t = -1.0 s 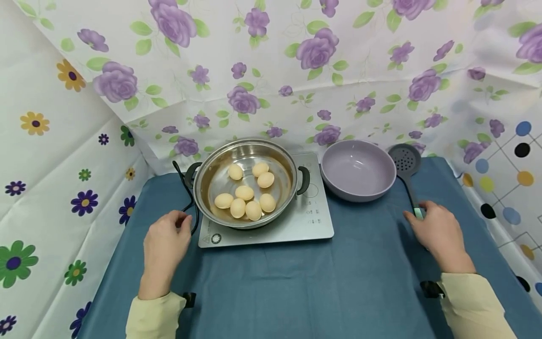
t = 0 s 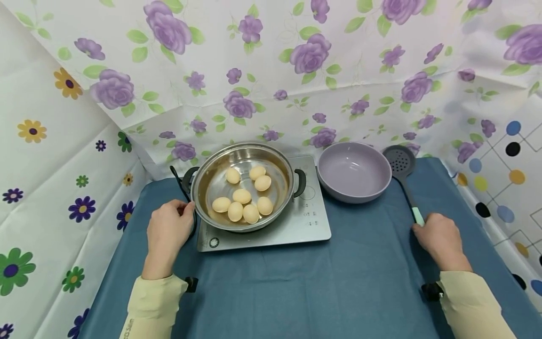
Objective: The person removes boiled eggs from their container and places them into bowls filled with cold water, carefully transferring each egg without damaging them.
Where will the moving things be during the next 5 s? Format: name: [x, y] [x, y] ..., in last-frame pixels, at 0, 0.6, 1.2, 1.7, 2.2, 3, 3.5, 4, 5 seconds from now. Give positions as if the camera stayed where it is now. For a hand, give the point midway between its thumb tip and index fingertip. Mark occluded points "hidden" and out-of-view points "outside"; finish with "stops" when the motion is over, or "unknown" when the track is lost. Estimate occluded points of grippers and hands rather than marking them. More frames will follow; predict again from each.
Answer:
gray slotted spoon: [402, 177] [404, 177] [405, 177] [404, 178] [404, 178] [417, 164] [370, 154] [320, 142] [278, 157]
right hand: [412, 227] [410, 218] [414, 215] [414, 216] [416, 214] [441, 205] [411, 186] [365, 165] [320, 155]

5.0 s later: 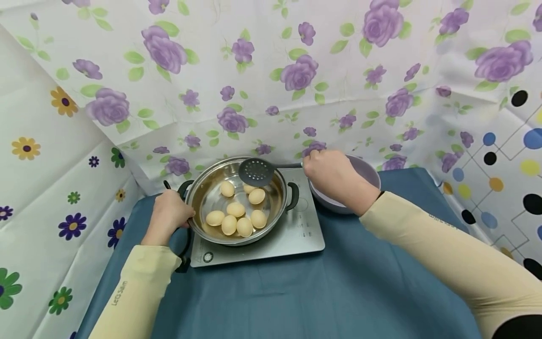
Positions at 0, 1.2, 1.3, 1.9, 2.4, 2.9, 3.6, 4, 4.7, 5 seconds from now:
gray slotted spoon: [271, 169] [268, 187] [267, 190] [268, 199] [271, 193] [278, 183] [309, 166] [332, 163] [353, 169] [354, 176]
boiled egg: [257, 196] [253, 206] [251, 208] [246, 212] [248, 202] [252, 190] [292, 170] [315, 166] [337, 170] [335, 175]
right hand: [311, 166] [308, 185] [307, 187] [305, 192] [309, 189] [320, 184] [350, 173] [372, 173] [391, 181] [391, 185]

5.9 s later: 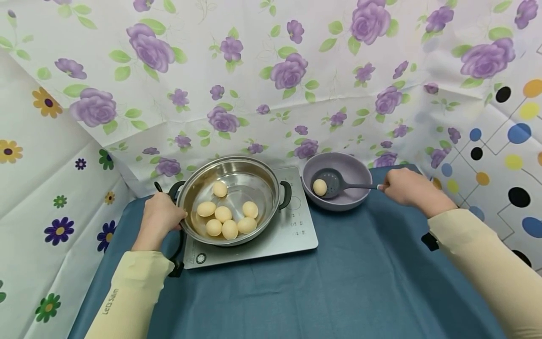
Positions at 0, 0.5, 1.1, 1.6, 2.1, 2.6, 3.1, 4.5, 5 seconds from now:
gray slotted spoon: [343, 185] [340, 183] [341, 178] [340, 174] [341, 170] [327, 157] [289, 155] [263, 191] [261, 202]
boiled egg: [320, 187] [314, 188] [313, 186] [330, 194] stops
right hand: [374, 190] [375, 191] [376, 186] [376, 185] [380, 181] [368, 172] [336, 168] [303, 188] [299, 195]

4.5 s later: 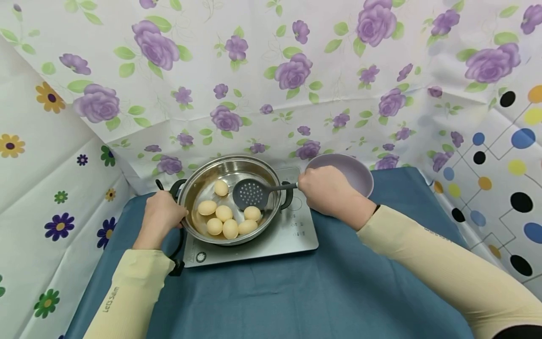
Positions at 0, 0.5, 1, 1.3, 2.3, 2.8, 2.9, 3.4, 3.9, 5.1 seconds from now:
gray slotted spoon: [265, 191] [263, 202] [264, 203] [266, 199] [274, 186] [284, 176] [287, 175] [302, 168] [318, 165] [345, 170]
boiled egg: [252, 214] [247, 217] [244, 217] [247, 214] [253, 200] [264, 188] [266, 185] [280, 176] [296, 171] [326, 174]
right hand: [306, 189] [302, 196] [303, 196] [305, 193] [314, 187] [326, 180] [329, 178] [343, 172] [358, 171] [382, 179]

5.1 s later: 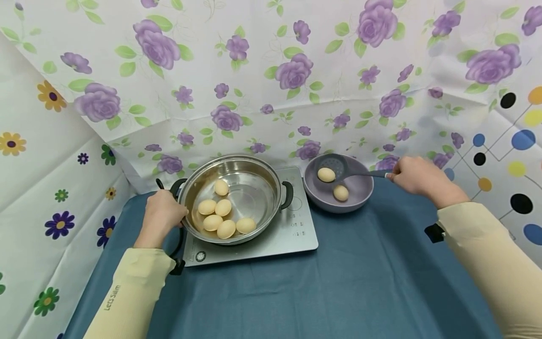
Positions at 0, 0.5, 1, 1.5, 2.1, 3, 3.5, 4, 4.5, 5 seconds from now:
gray slotted spoon: [346, 170] [346, 176] [345, 180] [342, 178] [342, 176] [345, 171] [346, 169] [346, 166] [339, 159] [314, 147]
boiled egg: [326, 174] [327, 180] [326, 186] [324, 188] [328, 194] stops
right hand: [382, 179] [379, 182] [378, 186] [379, 187] [379, 182] [384, 181] [385, 179] [386, 179] [378, 174] [360, 169]

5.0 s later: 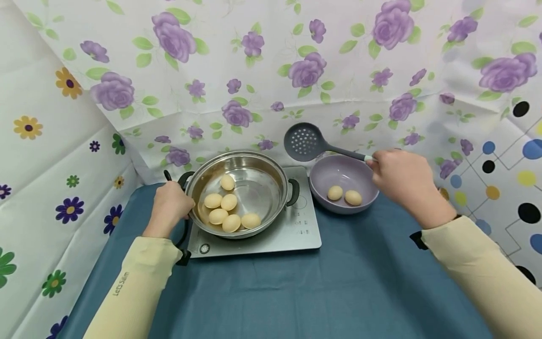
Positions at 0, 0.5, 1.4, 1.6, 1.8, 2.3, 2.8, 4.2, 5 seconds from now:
gray slotted spoon: [324, 147] [285, 160] [272, 187] [271, 196] [269, 201] [267, 207] [266, 208] [279, 190] [295, 179]
boiled egg: [251, 220] [251, 220] [251, 220] [251, 220] [251, 220] [244, 227] [241, 224] [252, 198] [268, 185]
right hand: [369, 170] [334, 178] [312, 189] [310, 194] [308, 198] [308, 201] [308, 204] [322, 194] [337, 186]

